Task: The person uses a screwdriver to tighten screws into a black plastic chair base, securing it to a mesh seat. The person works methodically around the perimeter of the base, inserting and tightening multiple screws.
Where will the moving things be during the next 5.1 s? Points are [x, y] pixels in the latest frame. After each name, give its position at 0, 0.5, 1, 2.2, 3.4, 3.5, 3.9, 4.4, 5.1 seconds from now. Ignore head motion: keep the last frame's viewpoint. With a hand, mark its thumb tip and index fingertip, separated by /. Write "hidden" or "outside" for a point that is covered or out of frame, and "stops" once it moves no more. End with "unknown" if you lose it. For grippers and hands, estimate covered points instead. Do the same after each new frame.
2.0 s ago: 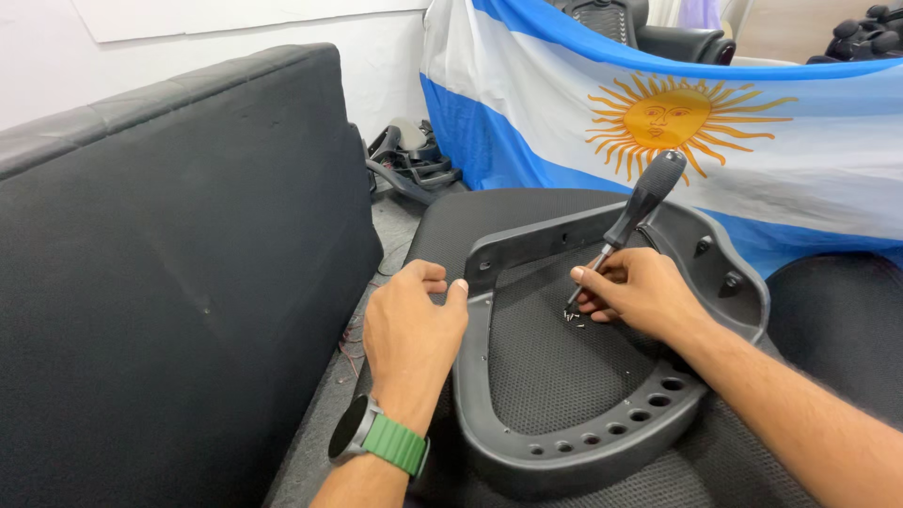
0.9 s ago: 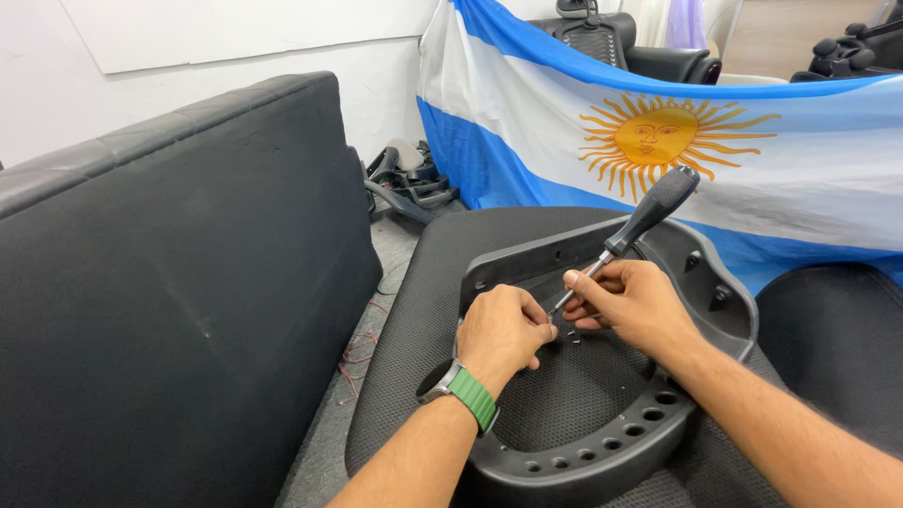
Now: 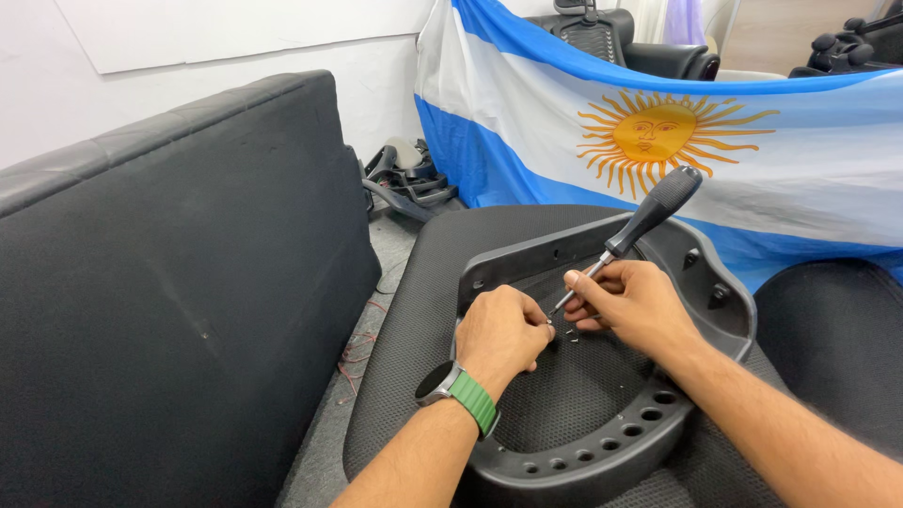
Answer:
black-handled screwdriver: [624, 240] [622, 237] [624, 232] [597, 231] [528, 245] [527, 245] [522, 249] stops
small metal screw: [550, 322] [554, 322] [557, 319] [535, 321] [485, 344] [486, 345] [487, 353] stops
left hand: [550, 330]/[545, 331] [549, 328]/[547, 330] [550, 333]/[543, 331] [474, 380]/[448, 406] [470, 358]/[477, 364] [469, 357]/[477, 363] [467, 351]/[479, 362] [467, 350]/[479, 361] [467, 339]/[481, 353]
right hand: [573, 277]/[573, 295] [578, 273]/[575, 292] [581, 267]/[576, 287] [557, 268]/[553, 286] [495, 290]/[496, 307] [492, 291]/[494, 306] [489, 296]/[491, 312] stops

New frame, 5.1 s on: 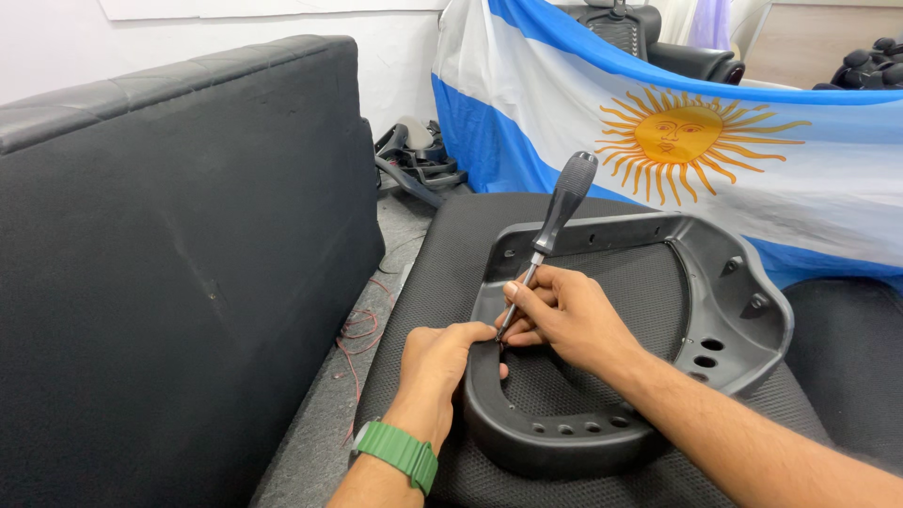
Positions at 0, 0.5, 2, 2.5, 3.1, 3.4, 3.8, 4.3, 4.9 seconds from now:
black-handled screwdriver: [545, 241] [547, 241] [541, 239] [532, 241] [533, 243] [530, 241] stops
left hand: [487, 326]/[498, 341] [492, 327]/[498, 342] [487, 339]/[492, 352] stops
right hand: [511, 287]/[510, 305] [512, 288]/[509, 304] [507, 295]/[504, 300] [498, 304]/[503, 298] [504, 298]/[503, 296] [511, 293]/[505, 293] [497, 304]/[509, 299] [504, 300]/[509, 305] [510, 296]/[502, 295]

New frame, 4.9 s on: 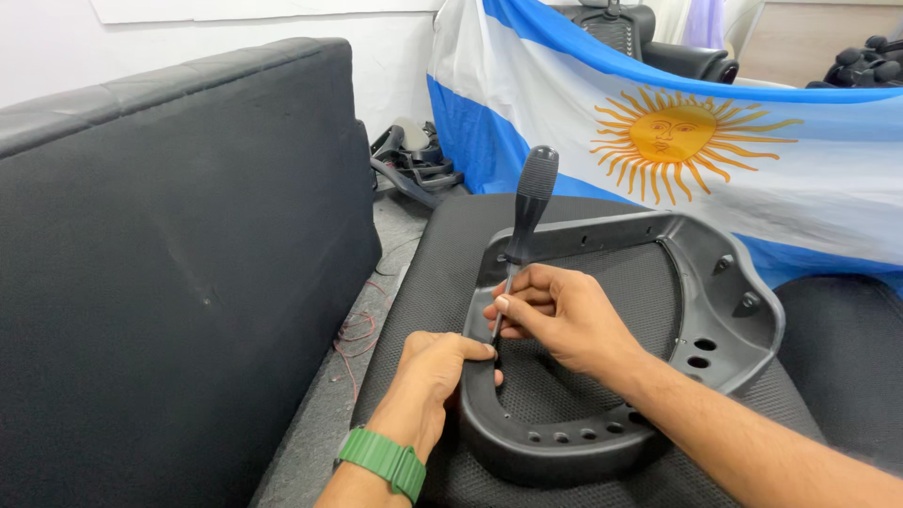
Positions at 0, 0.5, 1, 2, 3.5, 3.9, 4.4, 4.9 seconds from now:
black-handled screwdriver: [518, 244] [514, 243] [509, 246] [506, 250] [587, 231] [644, 226] [650, 235] [645, 236]
left hand: [485, 346]/[492, 351] [486, 344]/[495, 355] [484, 344]/[493, 359] [486, 344]/[494, 353] [488, 347]/[485, 347] [488, 384]/[442, 347] [496, 369]/[462, 350] [548, 313]/[556, 304]
right hand: [505, 299]/[497, 298] [503, 302]/[492, 292] [499, 303]/[487, 296] [492, 312]/[495, 305] [545, 271]/[540, 277] [604, 264]/[598, 270] [615, 267]/[610, 275] [610, 267]/[607, 276]

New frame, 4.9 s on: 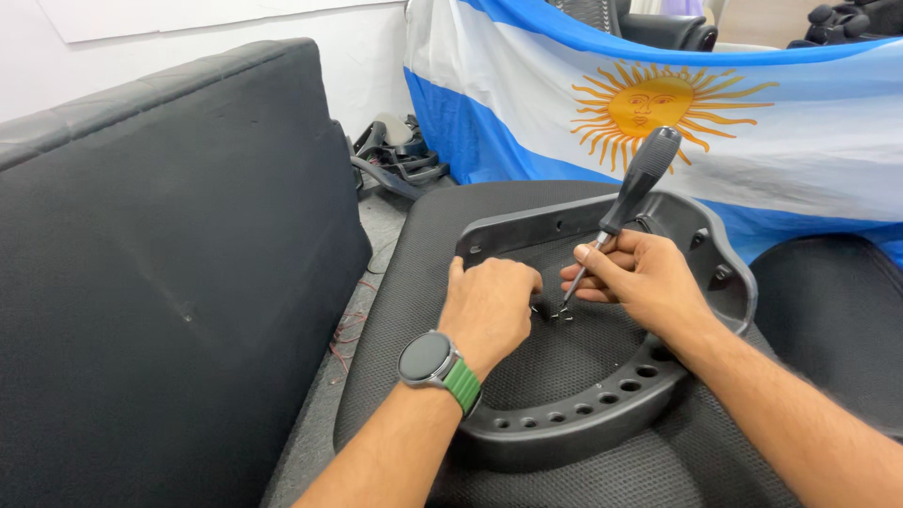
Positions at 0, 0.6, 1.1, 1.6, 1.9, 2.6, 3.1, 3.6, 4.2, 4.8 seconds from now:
black-handled screwdriver: [617, 216] [608, 212] [621, 214] [650, 241] [653, 245] [656, 244] [657, 244] [656, 236] stops
small metal screw: [533, 309] hidden hidden [533, 288] [531, 282] [534, 274] [533, 274] [537, 283] stops
left hand: [523, 301]/[531, 291] [526, 282]/[527, 294] stops
right hand: [583, 250]/[582, 260] [589, 246]/[581, 256] [585, 254]/[587, 249] [593, 244]/[586, 252] [596, 242]/[584, 255] [596, 239]/[587, 252] [598, 239]/[588, 252] [608, 231]/[603, 241] stops

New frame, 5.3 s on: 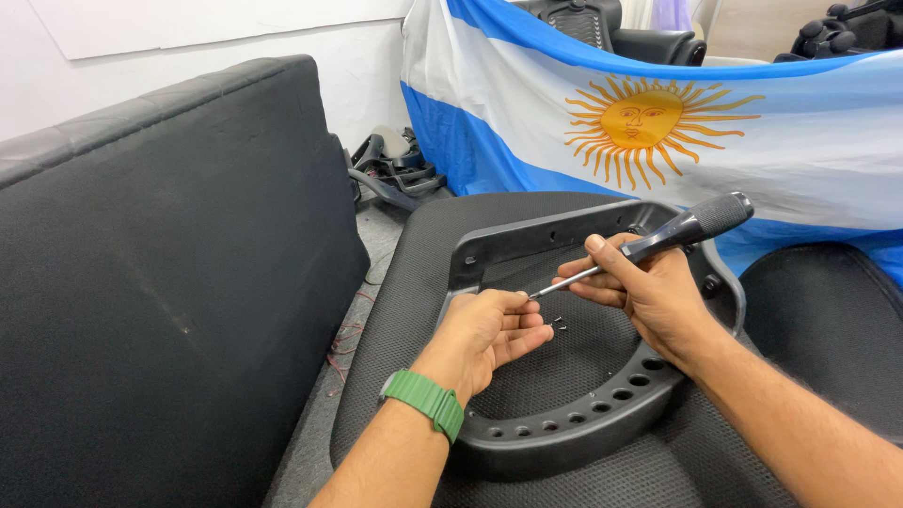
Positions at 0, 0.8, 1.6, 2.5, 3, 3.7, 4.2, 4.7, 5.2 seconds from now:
black-handled screwdriver: [645, 247] [606, 249] [523, 273] [510, 272] [514, 278] [516, 280] [517, 273] [514, 270] [511, 267]
small metal screw: [531, 296] [517, 319] [476, 393] [467, 401] [470, 402] [473, 405] [472, 400] [468, 394] [468, 388]
left hand: [521, 292]/[532, 309] [511, 322]/[512, 327] [471, 404]/[464, 402] [452, 404]/[455, 411] [458, 402]/[459, 406] [442, 387]/[424, 415] [467, 399]/[441, 397] [458, 393]/[444, 381] [453, 373]/[434, 378]
right hand: [599, 241]/[591, 257] [566, 254]/[563, 262] [495, 316]/[498, 298] [483, 318]/[484, 300] [488, 320]/[491, 305] [490, 320]/[492, 302] [489, 315]/[491, 297] [484, 315]/[489, 294] [482, 310]/[483, 286]

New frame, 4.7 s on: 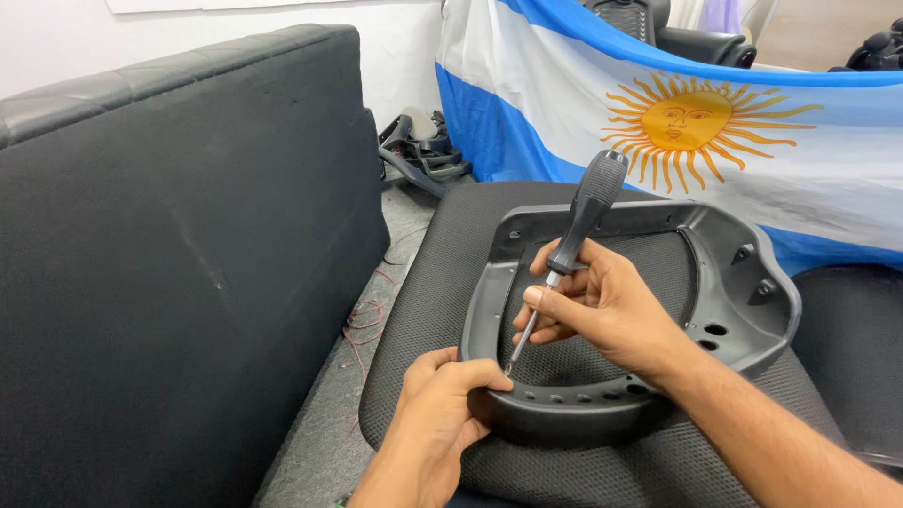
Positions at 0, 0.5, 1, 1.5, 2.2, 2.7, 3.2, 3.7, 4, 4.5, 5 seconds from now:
black-handled screwdriver: [566, 253] [563, 249] [544, 248] [553, 248] [551, 246] [552, 245] [542, 244] [550, 247] [528, 246] [535, 245] [544, 258]
left hand: [500, 370]/[479, 360] [496, 350]/[469, 355] [501, 352]/[476, 352] [498, 353]/[469, 357] [494, 347]/[471, 348] [492, 344]/[475, 345] stops
right hand: [532, 295]/[536, 275] [531, 290]/[531, 266] [516, 295]/[524, 271] [523, 294]/[528, 265] [521, 294]/[523, 256] [524, 307]/[521, 254] [516, 307]/[533, 259] [521, 315]/[513, 265] [509, 321]/[513, 303] [514, 313]/[516, 298] [521, 307]/[518, 298]

